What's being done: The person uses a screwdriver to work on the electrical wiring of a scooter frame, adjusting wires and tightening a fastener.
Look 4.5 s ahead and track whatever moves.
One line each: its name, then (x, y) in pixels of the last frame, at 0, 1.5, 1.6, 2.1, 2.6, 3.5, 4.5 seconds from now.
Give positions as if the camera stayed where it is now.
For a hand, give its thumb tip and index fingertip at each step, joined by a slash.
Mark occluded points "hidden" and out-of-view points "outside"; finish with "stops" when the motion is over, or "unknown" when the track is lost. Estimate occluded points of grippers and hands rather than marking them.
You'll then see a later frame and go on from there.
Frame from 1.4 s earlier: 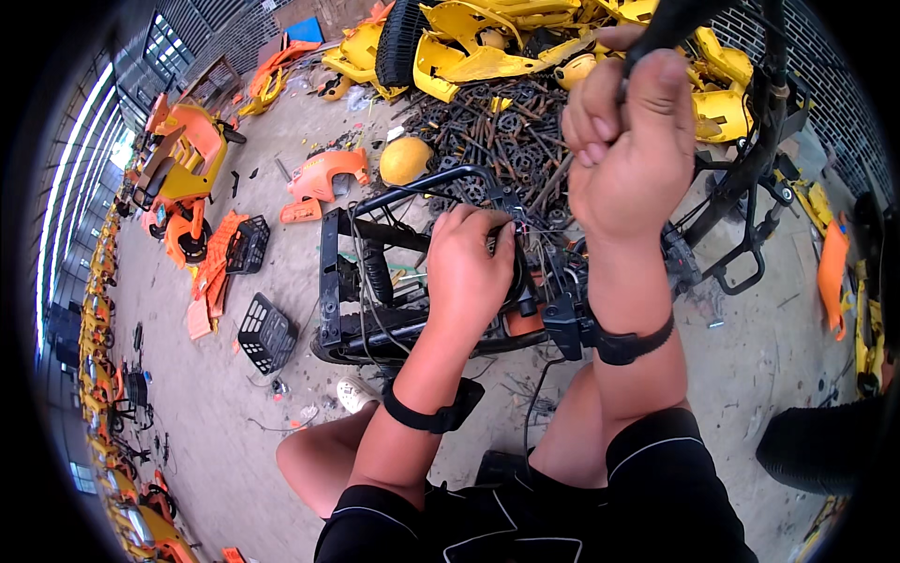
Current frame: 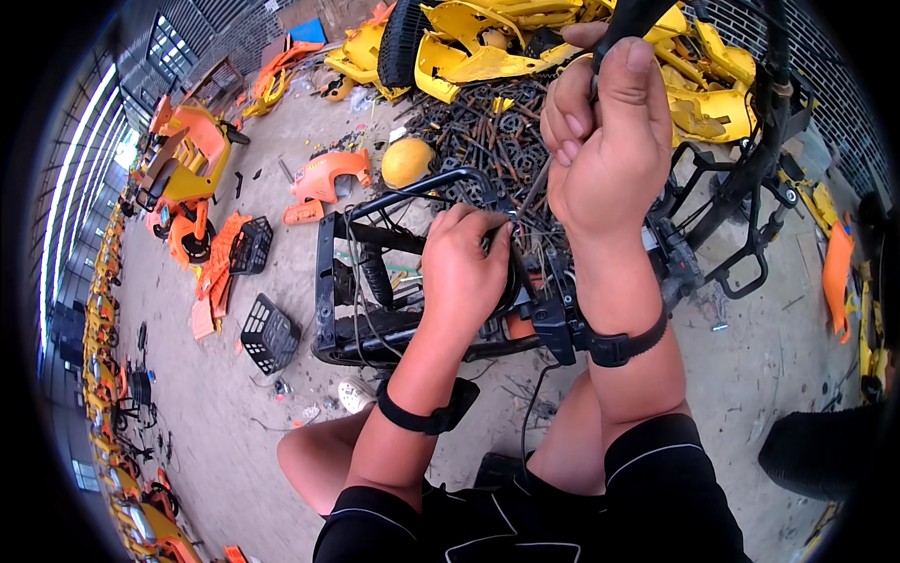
right hand: (646, 44)/(564, 33) (632, 39)/(578, 30) (627, 36)/(575, 32) (644, 41)/(588, 22) (630, 39)/(575, 27) (616, 38)/(564, 30) (635, 36)/(575, 22)

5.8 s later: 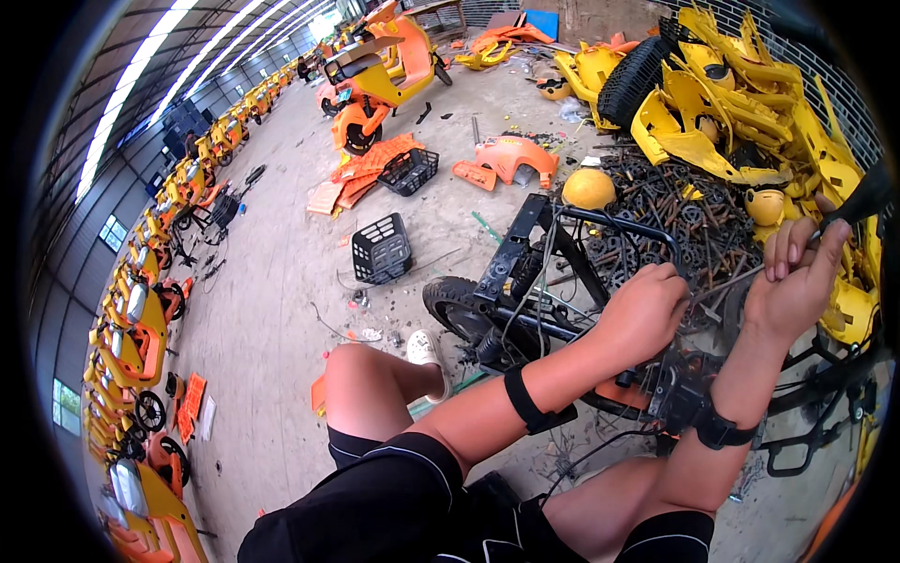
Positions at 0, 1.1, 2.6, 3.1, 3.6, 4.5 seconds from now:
long screwdriver with black handle: (795, 253) (800, 256) (793, 248) (745, 196) (808, 260) (823, 287)
right hand: (842, 227)/(815, 190) (845, 230)/(821, 198) (837, 225)/(808, 184) (741, 204)/(726, 196) (850, 228)/(830, 191) (884, 283)/(864, 218)

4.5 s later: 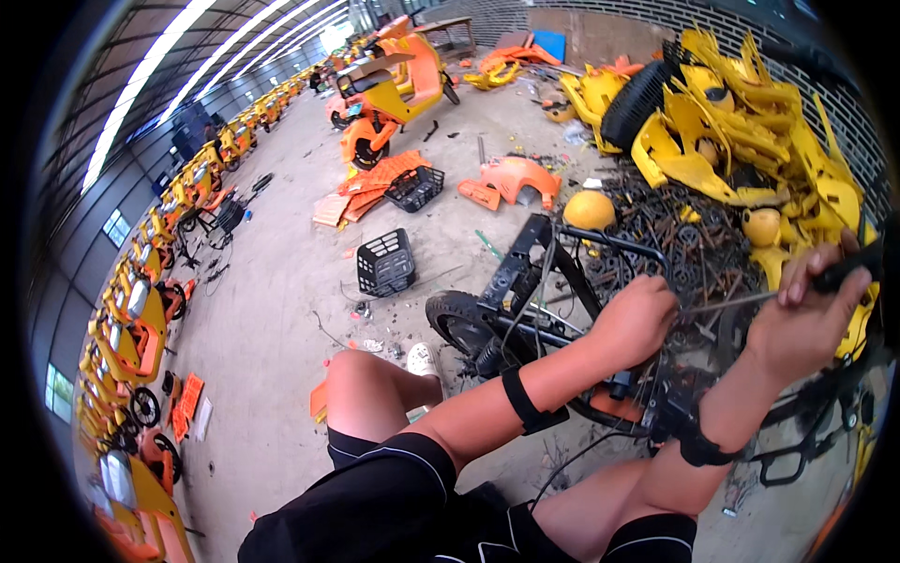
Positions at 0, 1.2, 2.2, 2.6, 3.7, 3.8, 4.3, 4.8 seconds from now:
long screwdriver with black handle: (802, 289) (810, 286) (787, 275) (785, 276) (784, 277) (784, 276) (785, 274) (785, 268)
right hand: (863, 279)/(842, 222) (879, 274)/(847, 223) (875, 245)/(821, 215) stops

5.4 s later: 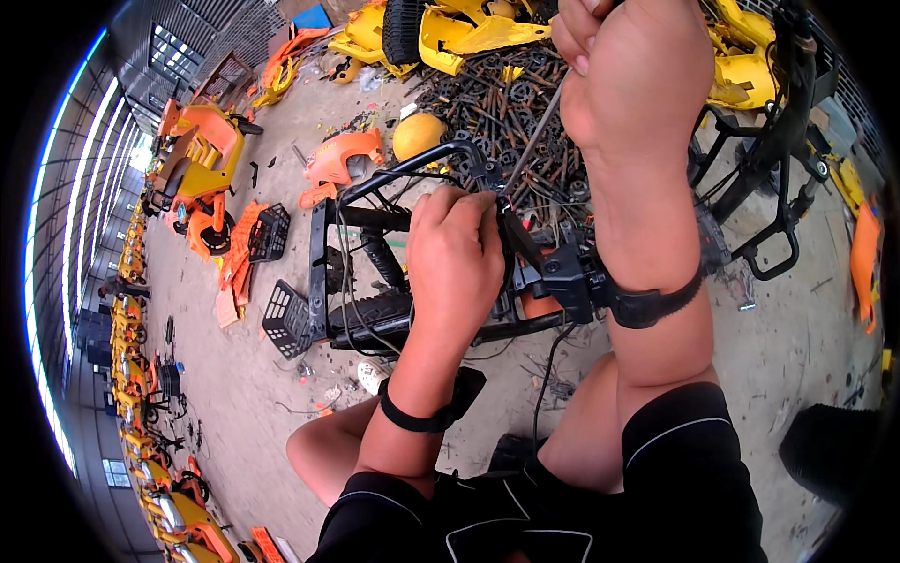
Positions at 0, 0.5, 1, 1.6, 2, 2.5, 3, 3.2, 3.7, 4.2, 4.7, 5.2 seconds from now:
long screwdriver with black handle: (577, 63) (571, 66) (558, 59) (603, 46) (621, 46) (611, 54) (625, 47) (627, 46) (652, 38) (603, 43) (586, 48) (579, 44)
left hand: (488, 210)/(488, 199) (487, 211)/(487, 200) (488, 210)/(488, 202) (495, 213)/(492, 203) (494, 214)/(495, 200) (490, 206)/(486, 192) (478, 201)/(477, 189) (469, 198)/(466, 191) (489, 204)/(484, 190) (485, 213)/(484, 197) stops

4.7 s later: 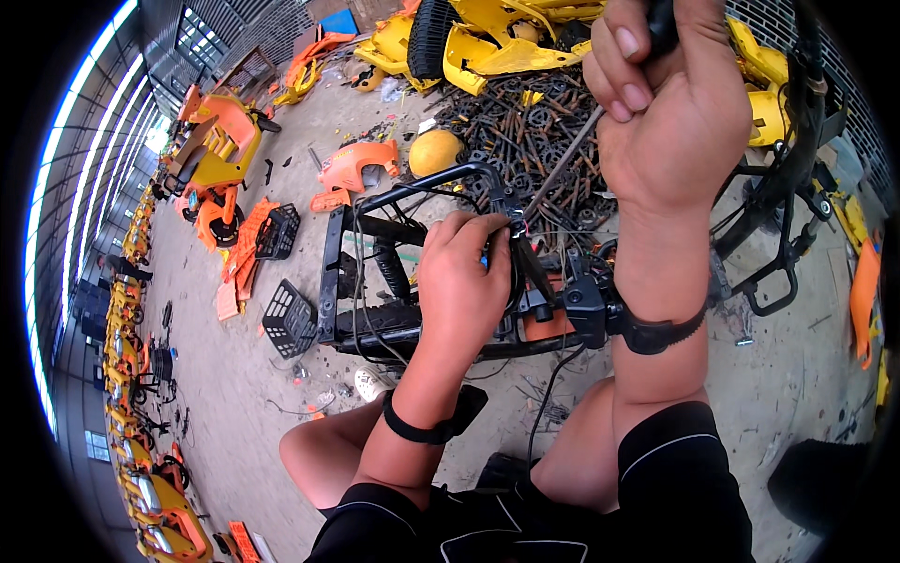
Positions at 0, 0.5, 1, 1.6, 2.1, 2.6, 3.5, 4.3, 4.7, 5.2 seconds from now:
long screwdriver with black handle: (613, 93) (605, 87) (607, 95) (570, 97) (591, 97) (607, 100) (604, 100) (597, 99) (601, 93) (582, 92)
right hand: outside outside outside/(620, 2) outside/(598, 21) outside/(600, 4) outside/(633, 12) outside outside outside outside

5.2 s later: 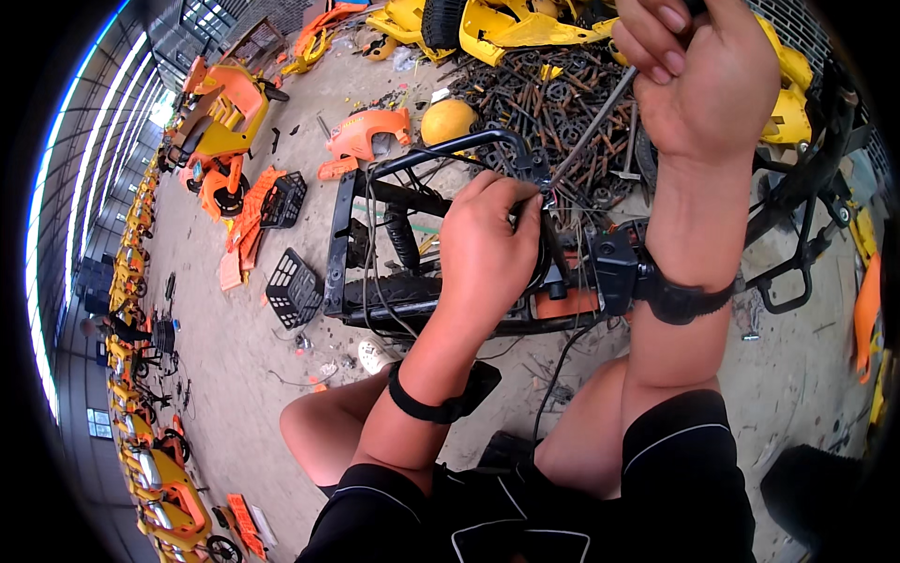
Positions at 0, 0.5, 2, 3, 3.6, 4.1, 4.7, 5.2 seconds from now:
long screwdriver with black handle: (643, 61) (648, 67) (659, 64) (663, 64) (667, 71) (666, 69) (674, 73) (682, 83)

